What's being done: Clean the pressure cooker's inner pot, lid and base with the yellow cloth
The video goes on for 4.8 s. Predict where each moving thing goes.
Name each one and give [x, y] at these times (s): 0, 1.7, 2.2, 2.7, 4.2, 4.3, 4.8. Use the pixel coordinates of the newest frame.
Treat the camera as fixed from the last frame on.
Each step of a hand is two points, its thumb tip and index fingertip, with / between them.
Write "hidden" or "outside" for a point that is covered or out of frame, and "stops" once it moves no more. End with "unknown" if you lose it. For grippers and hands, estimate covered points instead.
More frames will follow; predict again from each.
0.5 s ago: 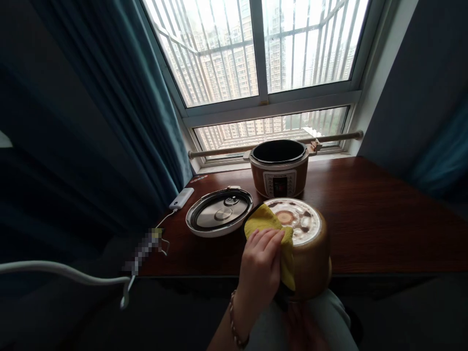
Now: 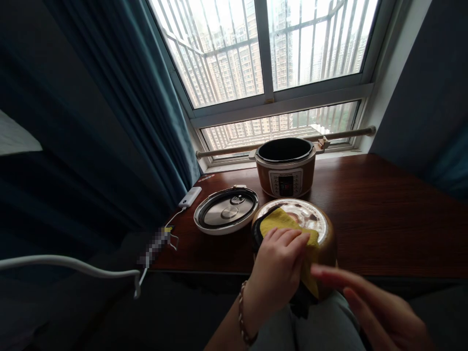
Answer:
yellow and black cloth: [289, 234] [308, 212] [308, 215] [308, 213] [281, 207] [283, 207] [284, 230]
bronze inner pot: [298, 244] [289, 238] [290, 238] [289, 241] [292, 242] stops
right hand: [334, 294]/[313, 272] [299, 213]/[295, 203] [300, 222]/[291, 210] [300, 223]/[293, 210] [322, 244]/[312, 229] stops

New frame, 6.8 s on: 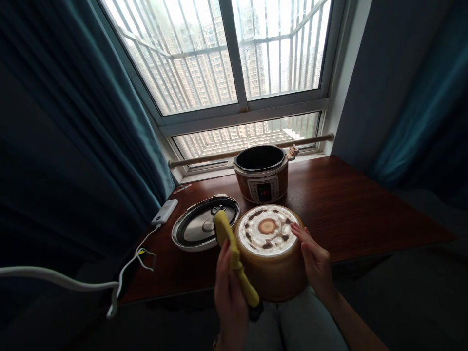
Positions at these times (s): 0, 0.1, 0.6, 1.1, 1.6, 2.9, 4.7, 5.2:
yellow and black cloth: [234, 253] [254, 232] [266, 242] [300, 228] [287, 220] [285, 237] [393, 222] [390, 225]
bronze inner pot: [271, 252] [277, 251] [273, 248] [273, 250] [272, 249] [269, 249] [351, 209] [351, 215]
left hand: [236, 269]/[234, 248] [269, 274]/[275, 251] [232, 254]/[229, 234] [255, 260]/[257, 241] [253, 261]/[256, 242] unknown
right hand: [303, 246]/[294, 231] [311, 250]/[305, 230] [258, 278]/[258, 253] [308, 232]/[305, 222] [295, 213]/[290, 210] [296, 262]/[288, 247] [386, 216]/[396, 214] [381, 221]/[389, 219]

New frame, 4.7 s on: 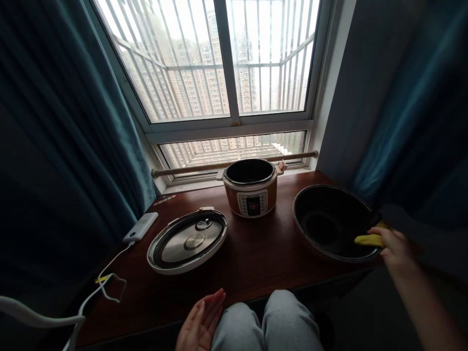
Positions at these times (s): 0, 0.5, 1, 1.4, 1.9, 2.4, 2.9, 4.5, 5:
yellow and black cloth: [373, 237] [371, 240] [365, 238] [362, 233] [362, 230] [362, 230] [223, 238] [238, 259] [239, 251]
bronze inner pot: [336, 224] [336, 230] [333, 232] [332, 231] [332, 230] [330, 233] stops
pressure cooker lid: [188, 241] [188, 241] [188, 241] [188, 241] [188, 241] [190, 241] [193, 242] [219, 266] [220, 267]
left hand: [205, 303]/[211, 297] [195, 309]/[202, 302] [193, 309]/[199, 302] [195, 311]/[201, 304] [197, 313]/[203, 308] [187, 264]/[187, 264] [194, 262]/[187, 257] [214, 298]/[200, 285] [213, 300]/[199, 286]
right hand: [367, 231]/[375, 230] [363, 236]/[370, 234] [359, 235]/[364, 232] [356, 230]/[361, 227] [360, 225]/[367, 223] [329, 250]/[336, 242] [215, 239]/[220, 231] [243, 264]/[241, 263] [244, 258]/[241, 260]

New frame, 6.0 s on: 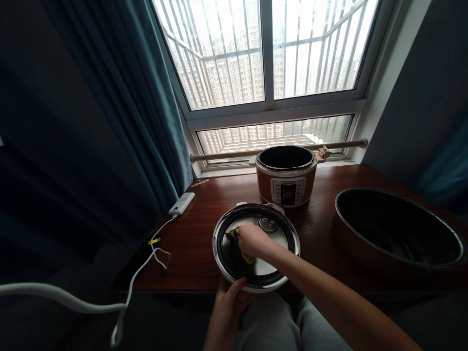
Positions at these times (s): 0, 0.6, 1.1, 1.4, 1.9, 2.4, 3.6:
yellow and black cloth: [237, 246] [248, 213] [279, 230] [257, 260] [277, 242] [257, 256] [199, 258]
left hand: [246, 276]/[232, 260] [249, 277]/[234, 264] [249, 278]/[236, 262] [247, 277]/[236, 262] [228, 272]/[222, 264] [251, 262]/[261, 241] [207, 266]/[212, 258]
right hand: [242, 241]/[240, 241] [255, 214]/[250, 213] [290, 240]/[282, 240] [274, 281]/[262, 278] [283, 244]/[278, 235] [272, 254]/[266, 244] [219, 263]/[218, 266]

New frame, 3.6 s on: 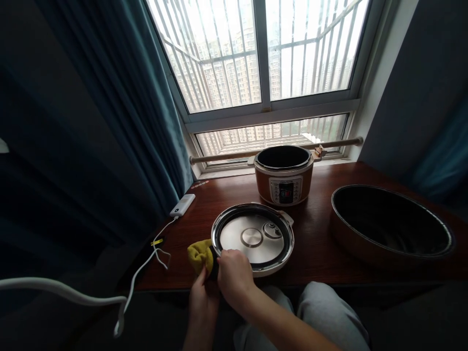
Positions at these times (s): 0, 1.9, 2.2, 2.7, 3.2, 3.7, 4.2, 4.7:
yellow and black cloth: [201, 256] [270, 234] [266, 235] [262, 237] [210, 258] [197, 261] [209, 222] [203, 223]
pressure cooker lid: [252, 239] hidden [235, 244] stops
left hand: [209, 264]/[214, 256] [263, 248]/[270, 236] [257, 246]/[263, 236] [254, 254]/[260, 244] [209, 280]/[211, 262] [197, 278]/[197, 264] [205, 230]/[207, 224] [201, 231]/[202, 226]

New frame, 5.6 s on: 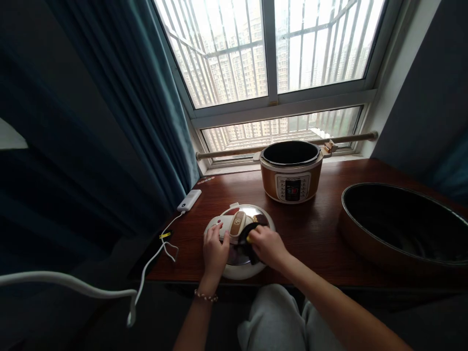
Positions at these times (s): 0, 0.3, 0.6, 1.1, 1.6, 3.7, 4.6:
yellow and black cloth: [250, 241] [234, 208] [255, 209] [258, 208] [229, 204] [240, 227] [225, 229]
left hand: [226, 231]/[224, 224] [236, 231]/[232, 227] [240, 229]/[232, 228] [241, 227]/[232, 228] [239, 227]/[231, 229] [245, 238]/[243, 221] [223, 217]/[224, 218]
right hand: [255, 240]/[253, 236] [240, 218]/[235, 214] [257, 216]/[254, 217] [262, 210]/[259, 212] [232, 203]/[230, 202] [258, 211]/[247, 219] [248, 268]/[245, 268]

